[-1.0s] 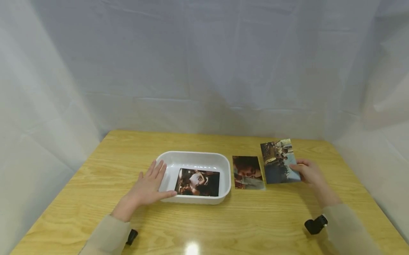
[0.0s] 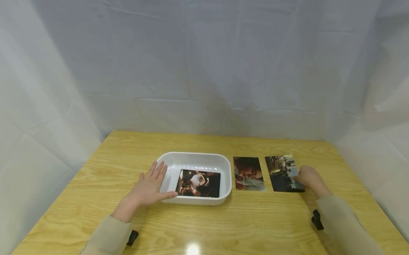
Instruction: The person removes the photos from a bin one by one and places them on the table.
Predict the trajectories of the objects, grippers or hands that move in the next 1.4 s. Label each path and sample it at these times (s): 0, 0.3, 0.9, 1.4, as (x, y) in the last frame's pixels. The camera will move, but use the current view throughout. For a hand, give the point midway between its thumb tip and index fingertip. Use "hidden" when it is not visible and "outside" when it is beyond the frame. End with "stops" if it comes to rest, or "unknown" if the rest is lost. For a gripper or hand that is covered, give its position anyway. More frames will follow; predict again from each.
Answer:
photo of people on a ship deck with blue sky: (284, 174) (285, 175) (284, 175) (279, 182)

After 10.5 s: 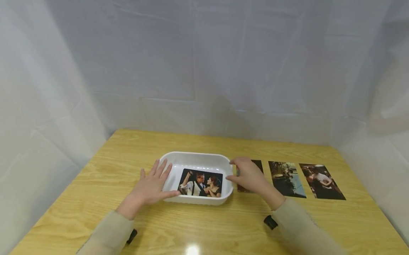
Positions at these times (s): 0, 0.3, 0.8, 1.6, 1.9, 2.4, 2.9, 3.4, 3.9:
photo of a dancing couple: (201, 183) (201, 183) (201, 183) (200, 183) (200, 182) (200, 180) (199, 181) (199, 177) (203, 164)
right hand: (222, 170) (208, 171) (197, 179) (199, 182) (199, 179) (198, 173) (198, 169) (200, 163) (213, 157)

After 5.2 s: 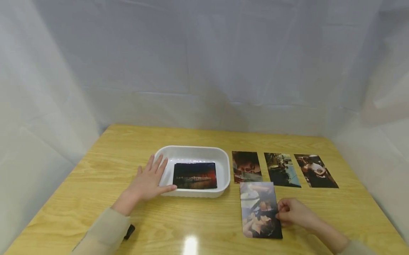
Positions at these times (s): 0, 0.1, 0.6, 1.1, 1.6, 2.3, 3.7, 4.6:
photo of a dancing couple: (260, 210) (259, 212) (257, 214) (257, 218) stops
right hand: (268, 213) (267, 214) (265, 214) (264, 209) (242, 185) (198, 172) (197, 171) (197, 160)

